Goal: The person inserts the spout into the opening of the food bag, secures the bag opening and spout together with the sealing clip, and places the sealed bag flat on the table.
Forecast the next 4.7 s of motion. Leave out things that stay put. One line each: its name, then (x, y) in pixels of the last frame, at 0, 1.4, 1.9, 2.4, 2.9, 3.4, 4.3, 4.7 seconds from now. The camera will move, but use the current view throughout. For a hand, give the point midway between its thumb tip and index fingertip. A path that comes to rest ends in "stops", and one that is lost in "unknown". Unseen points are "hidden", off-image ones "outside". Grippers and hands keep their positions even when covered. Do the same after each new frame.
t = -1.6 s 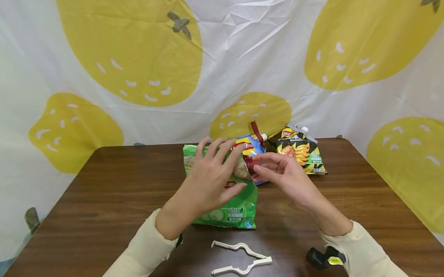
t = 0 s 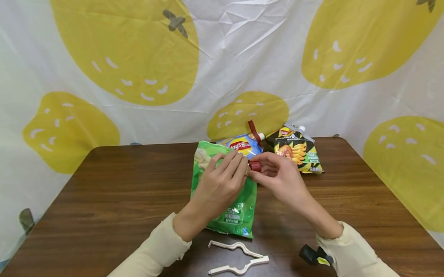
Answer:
green Lay's chip bag: (223, 192) (217, 194) (212, 192) (211, 192) (212, 191) (218, 192) (218, 195) (221, 198)
red-capped spout: (254, 165) (243, 166) (235, 164) (231, 161) (228, 156) (227, 154) (234, 160) (239, 164)
white sealing clip: (239, 259) (239, 259) (240, 258) (243, 261) (262, 201) (241, 183) (234, 176) (232, 167)
left hand: (248, 163) (244, 165) (237, 163) (233, 162) (232, 158) (231, 154) (230, 159) (235, 157)
right hand: (250, 166) (256, 211) (249, 258) (254, 265) (276, 219) (251, 191) (242, 182) (242, 175)

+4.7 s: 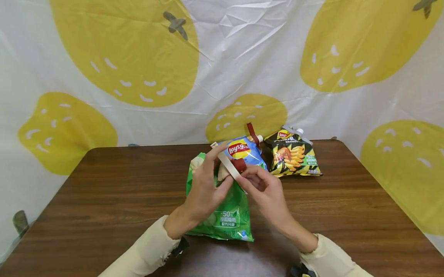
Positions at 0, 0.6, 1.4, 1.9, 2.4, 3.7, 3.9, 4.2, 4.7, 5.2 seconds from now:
green Lay's chip bag: (219, 200) (221, 203) (219, 204) (220, 200) (218, 202) (218, 210) (216, 210) (216, 209) (218, 210) (219, 212)
red-capped spout: (238, 165) (242, 167) (243, 166) (245, 165) (243, 168) (243, 175) (242, 175) (243, 177) (246, 183) (247, 184)
white sealing clip: (231, 168) (231, 166) (236, 167) (238, 165) (235, 167) (238, 178) (237, 179) (236, 178) (239, 184) (241, 189)
left hand: (234, 159) (241, 168) (239, 165) (224, 152) (228, 161) (234, 159) (233, 158) (234, 160) (239, 167) (240, 167)
right hand: (241, 177) (244, 172) (244, 167) (245, 166) (243, 168) (244, 169) (242, 170) (236, 175) (237, 179) (238, 179)

